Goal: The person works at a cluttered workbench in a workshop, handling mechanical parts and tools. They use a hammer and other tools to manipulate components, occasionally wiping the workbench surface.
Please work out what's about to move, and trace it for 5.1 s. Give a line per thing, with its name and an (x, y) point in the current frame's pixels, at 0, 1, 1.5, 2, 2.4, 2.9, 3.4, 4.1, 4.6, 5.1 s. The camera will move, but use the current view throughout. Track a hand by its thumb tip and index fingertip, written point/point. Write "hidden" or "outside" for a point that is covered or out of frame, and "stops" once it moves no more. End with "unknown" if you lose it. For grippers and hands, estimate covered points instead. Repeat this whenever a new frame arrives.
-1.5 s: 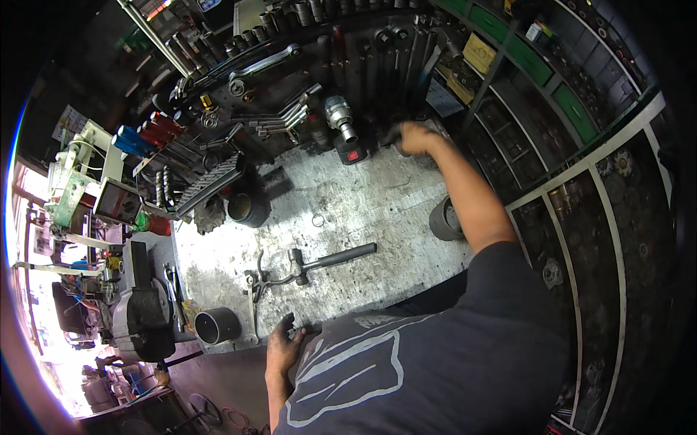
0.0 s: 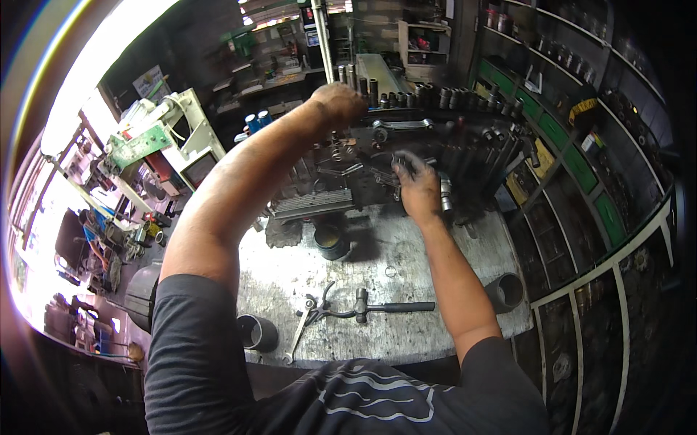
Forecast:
black-handled ball-peen hammer: (387, 308) (387, 308) (387, 308) (387, 308) (387, 308) (387, 308) (387, 308) (382, 311) (407, 313) (416, 320)
curved-handle metal pliers: (326, 310) (326, 310) (326, 310) (326, 310) (326, 310) (326, 310) (326, 310) (326, 310) (318, 304) (303, 340)
silver combination wrench: (298, 331) (298, 331) (298, 331) (298, 331) (298, 331) (300, 326) (309, 314) (293, 290) (288, 298) (288, 298)
stubby yellow-and-black screwdriver: hidden (271, 335) (298, 311) (314, 308) (368, 130) (359, 127) (344, 134) stops
small dark metal tool: (404, 165) (342, 155) (357, 166) hidden hidden hidden hidden hidden hidden hidden
left hand: (351, 112)/(350, 114) (271, 342)/(266, 332) (299, 320)/(291, 309) (331, 313)/(319, 306) (345, 316)/(336, 303) (292, 356)/(287, 353) (310, 341)/(301, 324) (295, 307)/(286, 292) (311, 312)/(305, 310) (307, 342)/(305, 329)
right hand: (396, 167)/(398, 155) (334, 161)/(341, 151) (346, 166)/(352, 153) (332, 316)/(312, 299) (369, 131)/(369, 115) (356, 127)/(358, 114) (367, 212)/(370, 195) (407, 321)/(408, 313) (428, 323)/(434, 309) (382, 318)/(387, 301)

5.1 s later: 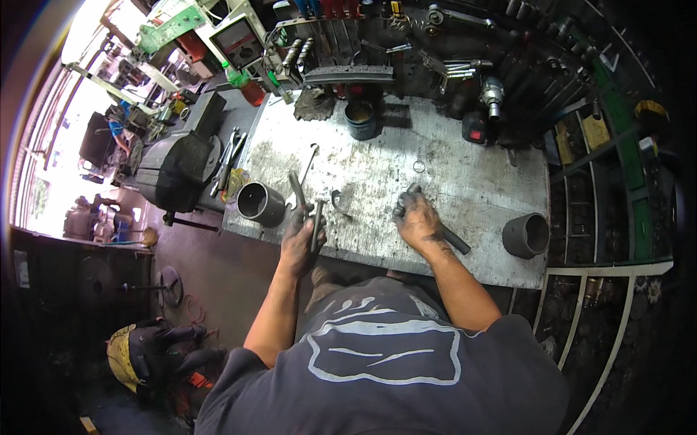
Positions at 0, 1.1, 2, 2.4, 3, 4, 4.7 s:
black-handled ball-peen hammer: (433, 225) (190, 271) hidden hidden hidden hidden hidden
curved-handle metal pliers: (306, 212) (199, 347) (128, 245) (151, 237) (189, 218) (192, 426) outside
small curved dark metal strip: (338, 202) (338, 202) (338, 202) (338, 202) (376, 207) (201, 397) outside
left hand: (311, 219)/(313, 205) (211, 349)/(214, 349) (141, 256)/(143, 254) (160, 249)/(165, 241) (200, 237)/(205, 233) (201, 410)/(201, 404) outside
right hand: (398, 215)/(407, 198) (197, 271)/(199, 272) (174, 259)/(177, 251) (167, 244)/(162, 224) (368, 208)/(375, 210) (208, 403)/(208, 402) outside

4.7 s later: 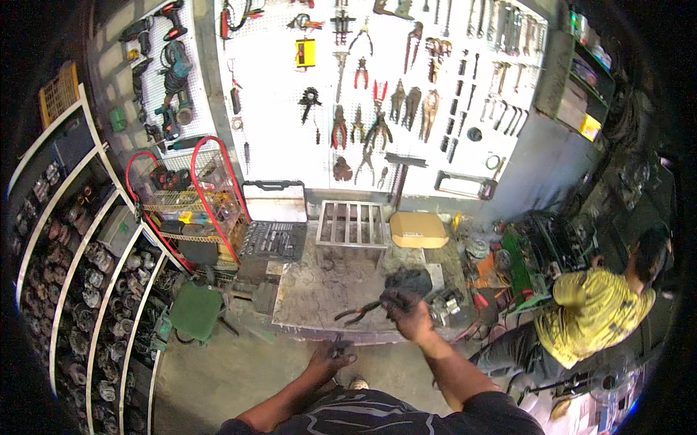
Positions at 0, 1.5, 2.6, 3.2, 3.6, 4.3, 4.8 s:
curved-handle metal pliers: (366, 310) (364, 132) hidden hidden hidden hidden hidden
small curved dark metal strip: (339, 348) (281, 416) (263, 377) outside outside hidden hidden
left hand: (352, 356)/(348, 348) (288, 411)/(274, 410) (258, 379)/(262, 375) outside outside unknown
right hand: (383, 305)/(383, 297) (359, 138)/(358, 129) (278, 366)/(271, 369) outside outside unknown

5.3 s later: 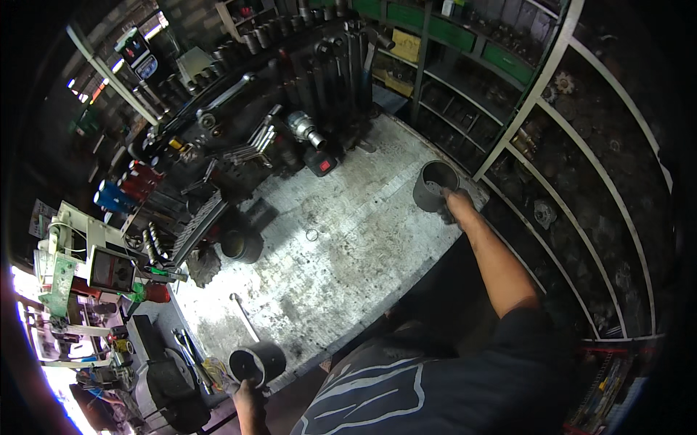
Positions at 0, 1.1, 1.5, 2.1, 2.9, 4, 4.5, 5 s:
silver combination wrench: (246, 320) (246, 320) (244, 317) (264, 359) (297, 422) (391, 423) outside (395, 420)
dark hollow metal cylinder: (257, 364) (372, 163) stops
dark hollow metal cylinder: (436, 186) (402, 143) stops
dirty grey rag: (203, 265) (203, 265) (203, 265) (202, 276) (205, 278) (341, 202) (342, 213) (342, 213)
crumpled yellow plastic wrapper: (217, 374) (217, 374) (217, 374) (217, 374) (197, 291) (322, 214) (311, 230) (311, 230)
left hand: (253, 382)/(256, 379) (346, 299)/(333, 297) (270, 334)/(254, 332) (278, 372)/(272, 369) outside (409, 431)/(409, 432) outside (414, 424)/(418, 427)
right hand: (443, 187)/(439, 199) (345, 245)/(336, 237) (219, 290)/(214, 279) (208, 280)/(208, 268) (218, 279)/(221, 280) (337, 209)/(330, 190) (312, 233)/(310, 227) (319, 222)/(314, 228)

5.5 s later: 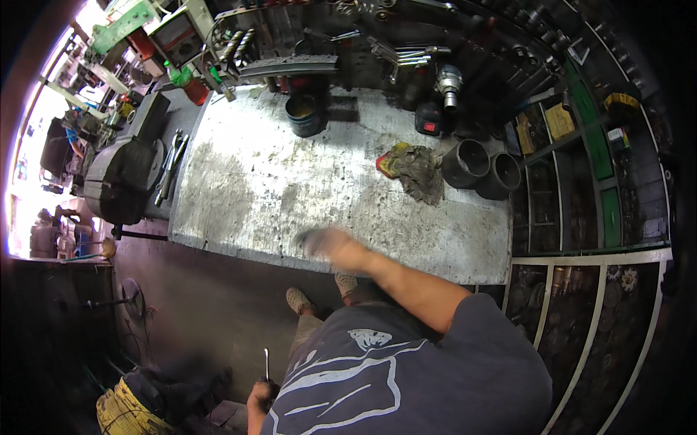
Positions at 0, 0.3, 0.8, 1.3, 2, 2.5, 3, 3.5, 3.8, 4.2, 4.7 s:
silver combination wrench: (267, 369) (267, 359) (270, 375) (282, 390) (243, 366) (217, 321) (244, 351) (295, 370) (272, 369) (321, 418) (260, 371)
dark hollow metal cylinder: (465, 163) (465, 163) (465, 163) (465, 163) (465, 163) (465, 163) (465, 163) (465, 163) (463, 159) (470, 158) (267, 306)
dark hollow metal cylinder: (498, 176) (498, 176) (498, 176) (498, 176) (498, 176) (498, 176) (498, 176) (498, 176) (499, 169) (485, 183) (288, 318)
dirty grey rag: (417, 172) (413, 167) (230, 276) (177, 260) (208, 213) (496, 271) (398, 217) (460, 236) (443, 245) stops
crumpled yellow plastic wrapper: (390, 161) (391, 160) (215, 285) (171, 270) (196, 221) (486, 258) (381, 209) (443, 234) (418, 252) stops
left hand: (278, 387)/(275, 390) (277, 377)/(276, 382) (278, 392)/(275, 395) (285, 402)/(285, 404) (242, 385)/(241, 388) (222, 340)/(221, 341) (251, 375)/(250, 375) (300, 390)/(296, 387) (287, 383)/(288, 388) (326, 431)/(326, 428) (272, 385)/(273, 387)
right hand: (314, 244)/(307, 240) (387, 174)/(407, 153) (253, 270)/(234, 266) (213, 237)/(199, 234) (220, 228)/(209, 219) (488, 263)/(483, 263) (391, 217)/(384, 216) (452, 247)/(455, 226) (464, 188)/(477, 167) (480, 168)/(486, 155) (312, 318)/(310, 303)

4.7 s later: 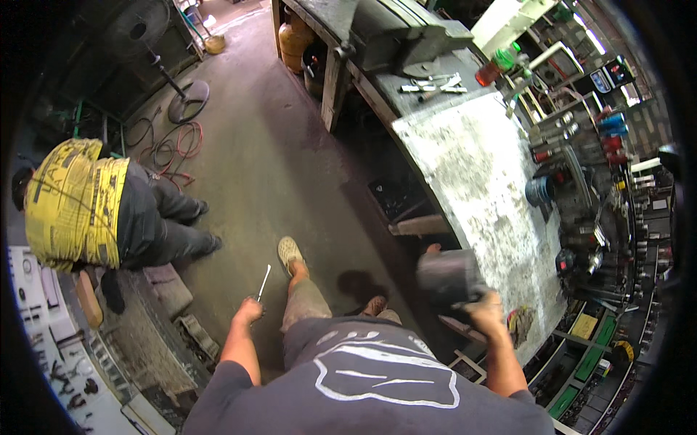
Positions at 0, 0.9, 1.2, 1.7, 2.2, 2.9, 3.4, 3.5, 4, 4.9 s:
silver combination wrench: (262, 286) (339, 256) (338, 252) (335, 240) (331, 242) (267, 215) (272, 138) (263, 129) (221, 110) (117, 46)
dark hollow metal cylinder: (446, 272) (388, 167) (405, 157) hidden hidden hidden hidden hidden hidden hidden
dark hollow metal cylinder: (451, 294) (401, 153) hidden hidden hidden hidden hidden hidden hidden hidden
left hand: (262, 307)/(257, 309) (338, 271)/(339, 272) (339, 267)/(340, 269) (333, 255)/(334, 255) (327, 257)/(329, 258) (269, 230)/(268, 232) (282, 158)/(283, 170) (277, 148)/(284, 154) (208, 158)/(210, 158) (220, 197)/(219, 201)
right hand: (454, 307)/(461, 295) (403, 160)/(400, 159) (414, 147)/(414, 147) (408, 160)/(411, 158) (402, 155)/(404, 153) (352, 246)/(355, 244) (349, 177)/(344, 163) (330, 174)/(319, 157) (247, 124)/(252, 129) (120, 50)/(122, 56)

